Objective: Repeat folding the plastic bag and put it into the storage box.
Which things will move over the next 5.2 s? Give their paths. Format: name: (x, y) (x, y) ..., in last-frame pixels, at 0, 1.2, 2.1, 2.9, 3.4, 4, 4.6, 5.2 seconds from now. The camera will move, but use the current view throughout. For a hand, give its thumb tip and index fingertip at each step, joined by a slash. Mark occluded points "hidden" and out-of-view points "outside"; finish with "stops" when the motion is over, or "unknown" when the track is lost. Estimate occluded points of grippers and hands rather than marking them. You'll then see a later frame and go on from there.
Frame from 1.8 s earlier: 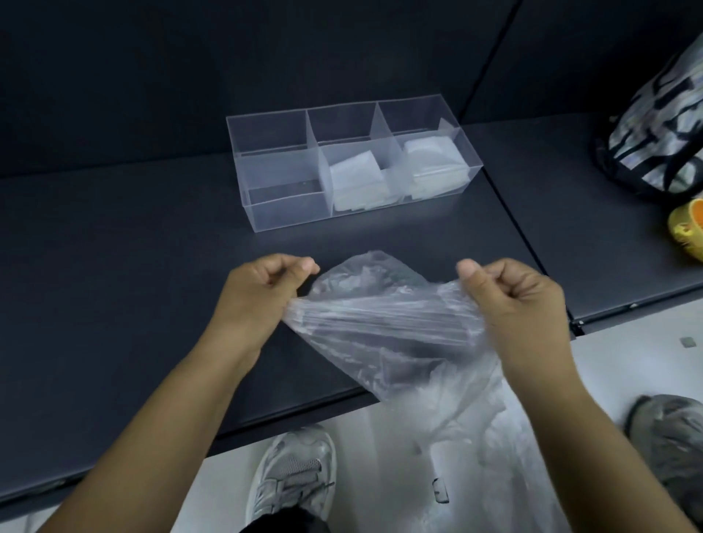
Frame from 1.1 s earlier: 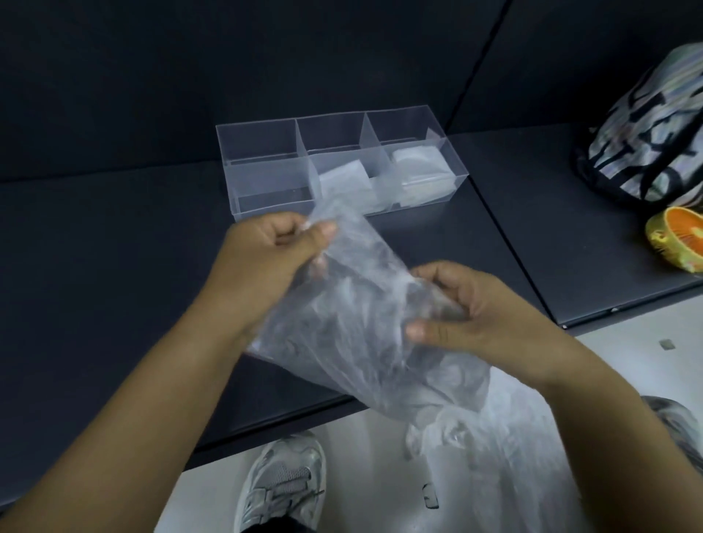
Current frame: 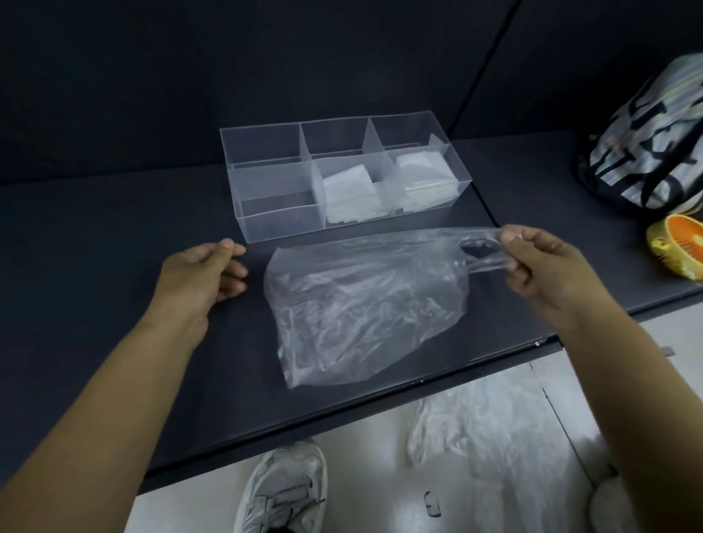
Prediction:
clear plastic bag: (368, 302) (327, 292) (337, 306) (351, 319) (335, 328) (322, 308) (319, 301) (317, 306)
left hand: (229, 236)/(244, 250) (286, 328)/(287, 330) (270, 348)/(264, 374) (308, 340)/(282, 291) (296, 431)/(303, 417) (219, 294)/(230, 302) (268, 319)/(255, 282) (271, 348)/(228, 278)
right hand: (502, 235)/(502, 233) (413, 327)/(404, 273) (498, 331)/(497, 319) (453, 304)/(476, 271) (321, 456)/(318, 390) (466, 287)/(470, 304) (438, 256)/(446, 253) (370, 299)/(385, 254)

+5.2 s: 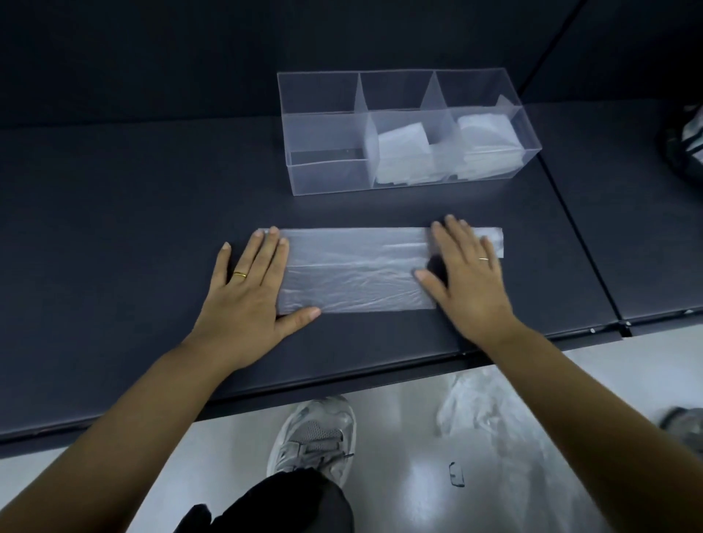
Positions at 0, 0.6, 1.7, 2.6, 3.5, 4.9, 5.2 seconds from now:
clear plastic bag: (362, 268) (369, 263) (372, 261) (380, 260) (389, 285) (380, 277) (385, 280)
left hand: (317, 304)/(278, 232) (348, 309)/(349, 275) (317, 274)/(312, 247) (369, 312)/(343, 260) (485, 327)/(484, 312) (408, 312)/(413, 301) (386, 272)/(380, 300)
right hand: (417, 266)/(437, 221) (439, 297)/(438, 303) (412, 245)/(422, 268) (488, 242)/(490, 222) (502, 308)/(504, 309) (432, 285)/(430, 260) (403, 299)/(401, 287)

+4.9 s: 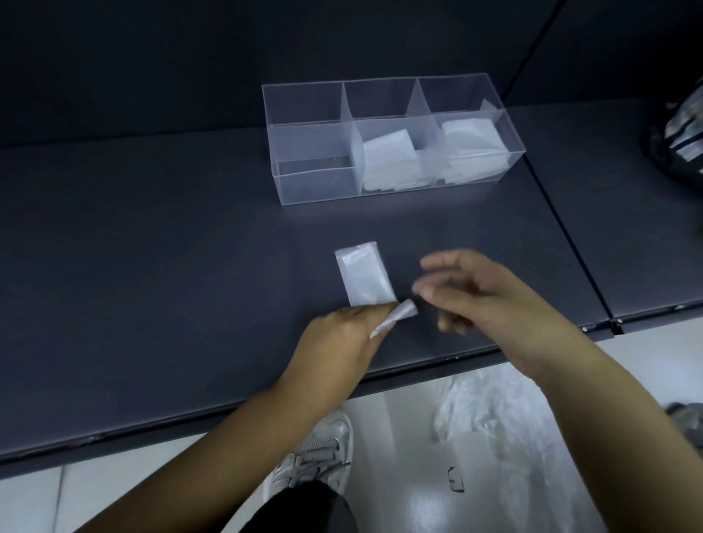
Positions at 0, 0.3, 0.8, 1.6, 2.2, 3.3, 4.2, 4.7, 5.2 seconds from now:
clear plastic bag: (368, 284) (374, 287) (376, 281) (363, 279) (374, 291) (391, 149) stops
clear plastic bag: hidden hidden hidden hidden hidden hidden (628, 487) (459, 270) (415, 287)
left hand: (397, 318)/(403, 307) (375, 279)/(370, 307) (375, 293)/(377, 264) (384, 301)/(333, 234) (379, 290)/(336, 217) (432, 322)/(413, 260) (444, 319)/(423, 271) (387, 223)/(426, 224) (412, 237)/(382, 216)
right hand: (419, 290)/(417, 265) (393, 305)/(390, 293) (391, 284)/(390, 290) (390, 277)/(397, 287) (376, 287)/(373, 252) (495, 178)/(503, 191) (636, 362)/(605, 373) (569, 235)/(530, 236) (435, 246)/(464, 219)

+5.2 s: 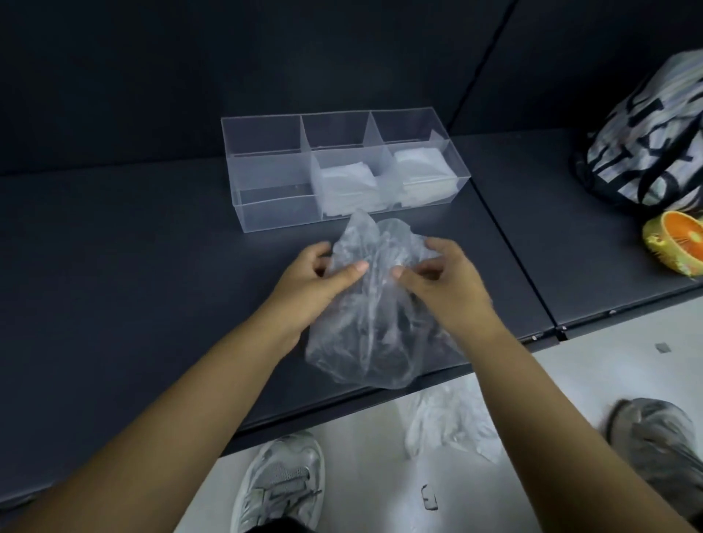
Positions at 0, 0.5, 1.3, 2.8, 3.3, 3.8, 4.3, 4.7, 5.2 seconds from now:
clear plastic bag: (376, 308) (359, 337) (359, 341) (308, 296) (310, 293) (313, 295) (311, 290) (320, 287) (334, 279)
left hand: (369, 261)/(341, 241) (346, 262)/(367, 271) (385, 234)/(384, 243) (225, 250)/(238, 266) (236, 347)/(234, 340) (233, 344)/(237, 348) (231, 346)/(235, 350) (227, 346)/(235, 361) (308, 369)/(307, 326)
right hand: (391, 268)/(418, 241) (358, 293)/(364, 283) (373, 234)/(369, 247) (422, 279)/(408, 260) (405, 298)/(402, 300) (442, 281)/(430, 284) (494, 299)/(481, 300) (473, 305)/(471, 316) (319, 309)/(302, 277)

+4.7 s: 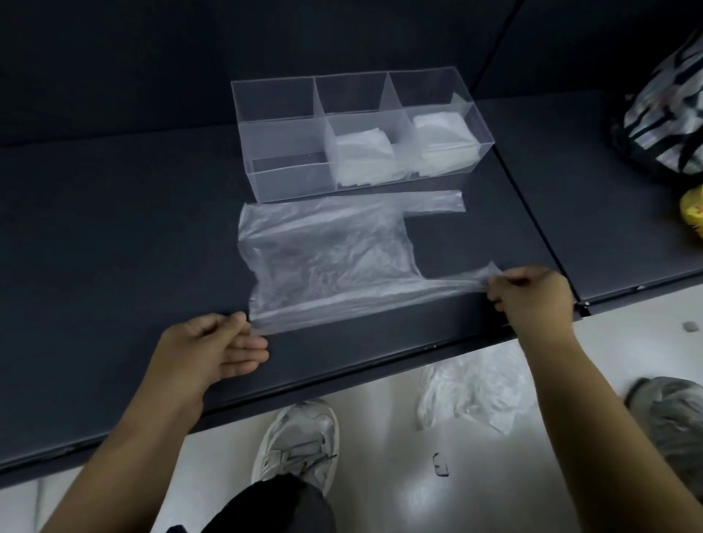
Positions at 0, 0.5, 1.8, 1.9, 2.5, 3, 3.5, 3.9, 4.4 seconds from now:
clear plastic bag: (335, 258) (350, 249) (337, 297) (336, 299) (332, 272) (338, 272) stops
left hand: (244, 315)/(251, 329) (323, 338)/(322, 297) (302, 405)/(321, 364) (305, 400)/(322, 378) (252, 245)/(249, 251) (294, 275)/(290, 249) (302, 296)/(287, 241) (318, 297)/(286, 244) (350, 334)/(332, 285)
right hand: (492, 279)/(490, 289) (334, 279)/(316, 247) (340, 410)/(339, 348) (358, 382)/(356, 356) (471, 242)/(465, 256) (455, 232)/(466, 260) (291, 279)/(291, 242) (423, 248)/(444, 210) (403, 299)/(403, 306)

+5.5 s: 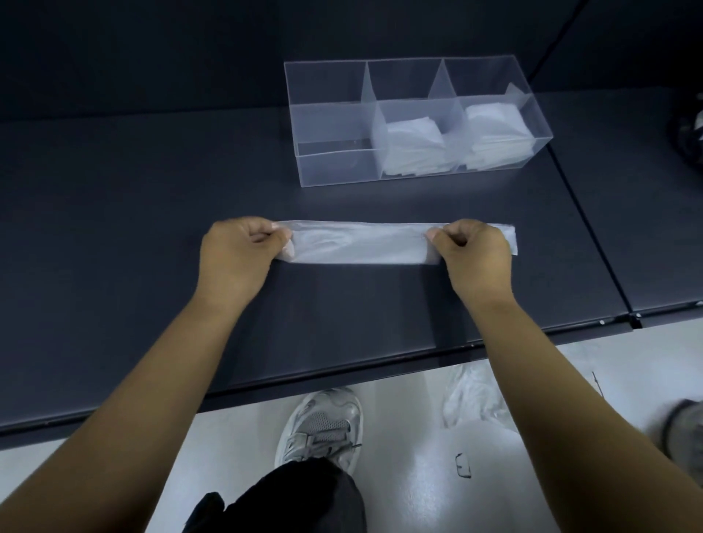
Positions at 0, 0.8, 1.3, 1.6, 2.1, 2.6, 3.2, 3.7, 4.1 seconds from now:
clear plastic bag: (368, 243) (383, 239) (391, 241) (394, 246) (411, 285) (390, 259) (373, 256) (376, 257) (367, 257)
left hand: (288, 229)/(288, 232) (363, 277)/(353, 226) (366, 274)/(352, 226) (363, 278)/(356, 227) (506, 347)/(502, 281) (382, 227)/(398, 226) (435, 324)/(420, 271) (384, 277)/(390, 297) (344, 235)/(355, 237)
right hand: (433, 227)/(437, 248) (368, 273)/(379, 225) (496, 228)/(499, 220) (508, 241)/(510, 247) (539, 329)/(517, 324) (421, 292)/(419, 288) (421, 283)/(428, 281) (422, 302)/(404, 254) (387, 262)/(391, 257)

